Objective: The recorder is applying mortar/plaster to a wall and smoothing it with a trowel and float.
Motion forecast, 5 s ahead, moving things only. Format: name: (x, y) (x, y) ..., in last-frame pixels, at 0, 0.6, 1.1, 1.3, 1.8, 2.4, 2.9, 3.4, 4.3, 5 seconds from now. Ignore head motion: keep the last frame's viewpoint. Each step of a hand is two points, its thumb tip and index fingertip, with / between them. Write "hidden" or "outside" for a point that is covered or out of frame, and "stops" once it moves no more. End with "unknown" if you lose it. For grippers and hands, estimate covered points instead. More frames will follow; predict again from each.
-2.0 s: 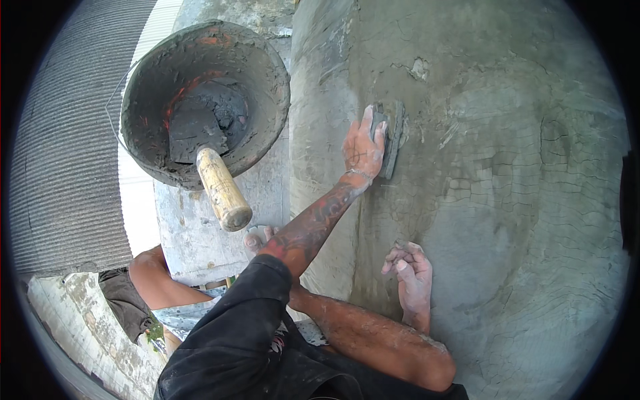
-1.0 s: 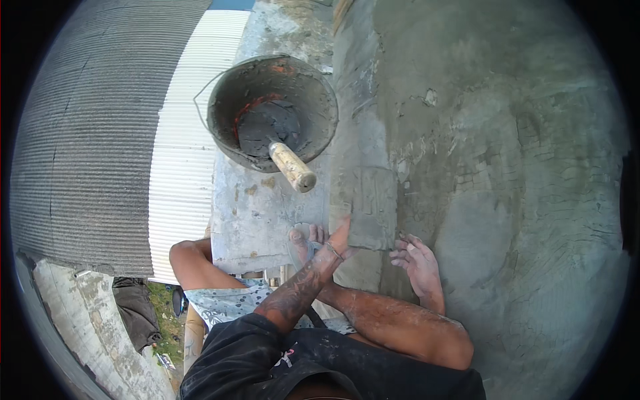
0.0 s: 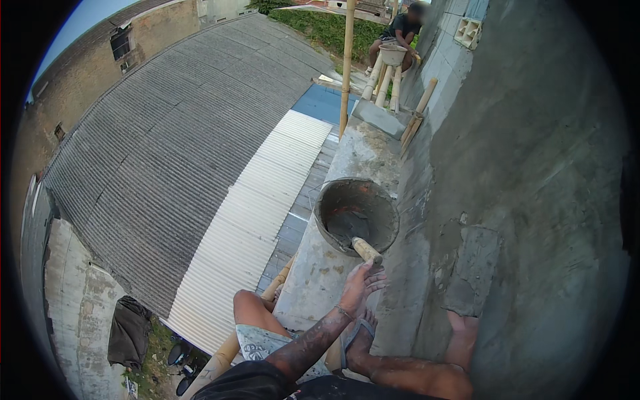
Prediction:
mortar bucket: (357, 217) (357, 217) (357, 217) (357, 217) (357, 217) (357, 217) (357, 217) (357, 217) (354, 219) (341, 235)
trowel with wooden handle: (360, 244) (367, 241) (346, 302) (340, 288) (341, 289) (338, 297) stops
rectangular plastering float: (473, 270) (470, 276) (468, 278) (473, 274) (471, 277) (467, 277) (466, 278) (468, 281) (465, 287) (463, 285)
left hand: (367, 264)/(375, 264) (370, 255)/(378, 260) (331, 327)/(329, 309) (319, 316)/(316, 300) (318, 311)/(314, 296) (318, 312)/(314, 296) (320, 311)/(315, 297) (315, 271)/(300, 259) (315, 190)/(316, 199) (289, 230)/(294, 228)
right hand: (483, 301)/(472, 280) (483, 293)/(474, 279) (459, 306)/(479, 289) (473, 299)/(478, 283) (456, 304)/(479, 286) (464, 302)/(478, 286) (457, 302)/(477, 285) (451, 309)/(482, 290) (460, 312)/(477, 289) (450, 312)/(475, 287)

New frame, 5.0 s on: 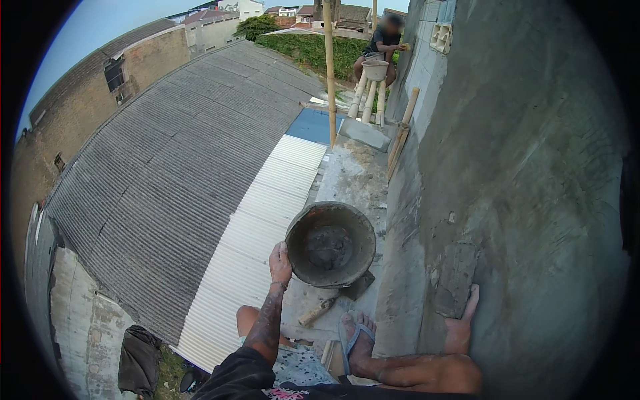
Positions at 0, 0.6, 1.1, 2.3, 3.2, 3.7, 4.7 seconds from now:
mortar bucket: (330, 245) (328, 246) (333, 249) (336, 255) (342, 255) stops
rectangular plastering float: (455, 281) (454, 280) (448, 278) (367, 278) (363, 280) (365, 282) hidden
left hand: (283, 244)/(288, 243) (281, 249)/(287, 247) (286, 250)/(289, 248) (294, 269)/(298, 261) (294, 264)/(298, 256) (294, 268)/(301, 260) (298, 272)/(301, 263)
right hand: (445, 308)/(469, 282) (440, 310)/(470, 282) (449, 290)/(462, 269) (366, 275)/(369, 257) (362, 281)/(365, 264) (364, 282)/(365, 263) unknown

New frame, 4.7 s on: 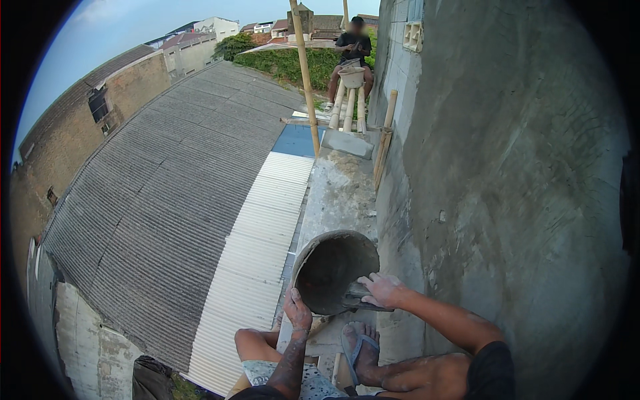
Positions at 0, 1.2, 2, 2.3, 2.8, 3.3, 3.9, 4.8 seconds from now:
rectangular plastering float: hidden (365, 297) (338, 264) (321, 267) (330, 284) stops
left hand: (293, 290)/(295, 281) (292, 293)/(293, 283) (294, 286)/(290, 276) (294, 286)/(293, 276) (296, 275)/(293, 264) (298, 274)/(298, 266) (321, 233)/(316, 231) (313, 238)/(311, 237)

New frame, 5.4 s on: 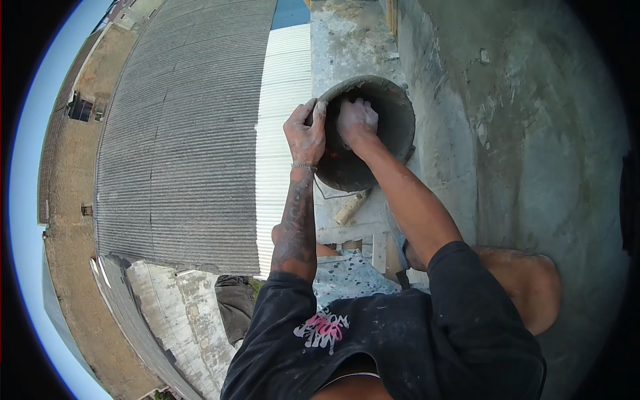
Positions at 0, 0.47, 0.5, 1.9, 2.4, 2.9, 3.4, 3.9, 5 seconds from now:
mortar bucket: (363, 135) (366, 136) (367, 136) (338, 118) (319, 123) (337, 86) (358, 94) stops
rectangular plastering float: (345, 125) (362, 151) (363, 151) (420, 117) (444, 120) (445, 120) (426, 137) (408, 141) (465, 27)
left hand: (323, 103)/(318, 100) (334, 96)/(326, 95) (336, 96)/(328, 94) (292, 101)/(290, 98) (287, 126)/(280, 119) (304, 95)/(298, 104) (340, 173)/(309, 155) (343, 200)/(312, 185) (342, 193)/(313, 187)
right hand: (347, 114)/(348, 110) (358, 138)/(362, 130) (359, 137)/(364, 129) (437, 116)/(420, 105) (443, 126)/(436, 117) (437, 132)/(441, 121) (421, 152)/(436, 131) (421, 136)/(413, 131) (457, 13)/outside

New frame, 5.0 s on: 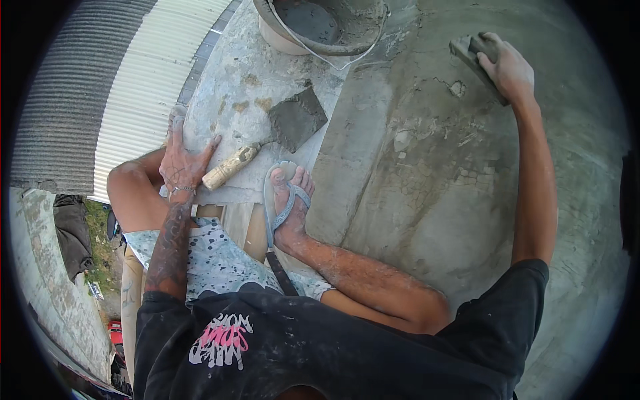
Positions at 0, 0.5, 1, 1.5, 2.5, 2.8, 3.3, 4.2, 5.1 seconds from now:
rectangular plastering float: (478, 66) (459, 93) (465, 83) (449, 136) (447, 67) (456, 93) (452, 76) (451, 103) (470, 75)
right hand: (486, 55)/(492, 39) (469, 101)/(465, 86) (466, 67)/(468, 57) (452, 122)/(451, 107) (458, 60)/(458, 56) (469, 91)/(462, 78) (451, 60)/(454, 63) (456, 99)/(457, 97) (474, 61)/(482, 48)

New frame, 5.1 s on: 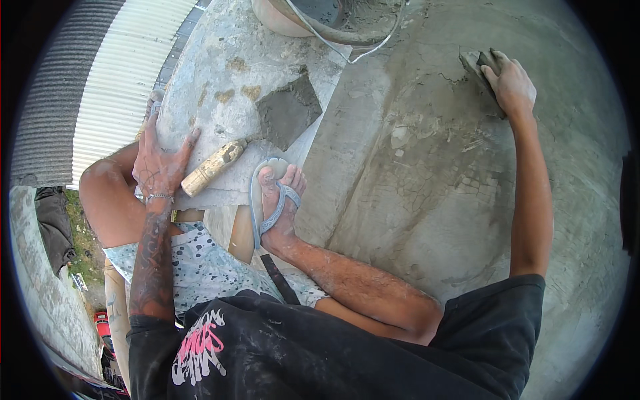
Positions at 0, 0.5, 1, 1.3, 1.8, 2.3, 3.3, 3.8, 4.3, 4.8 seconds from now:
rectangular plastering float: (482, 78) (433, 129) (426, 95) (431, 95) (419, 85) (445, 72) (452, 85) (465, 83) (386, 126) (354, 152)
right hand: (488, 66)/(498, 53) (432, 120)/(437, 105) (430, 92)/(436, 84) (434, 85)/(443, 72) (422, 79)/(426, 76) (454, 71)/(455, 57) (460, 84)/(457, 74) (470, 79)/(475, 68) (385, 118)/(385, 117) (353, 147)/(357, 130)

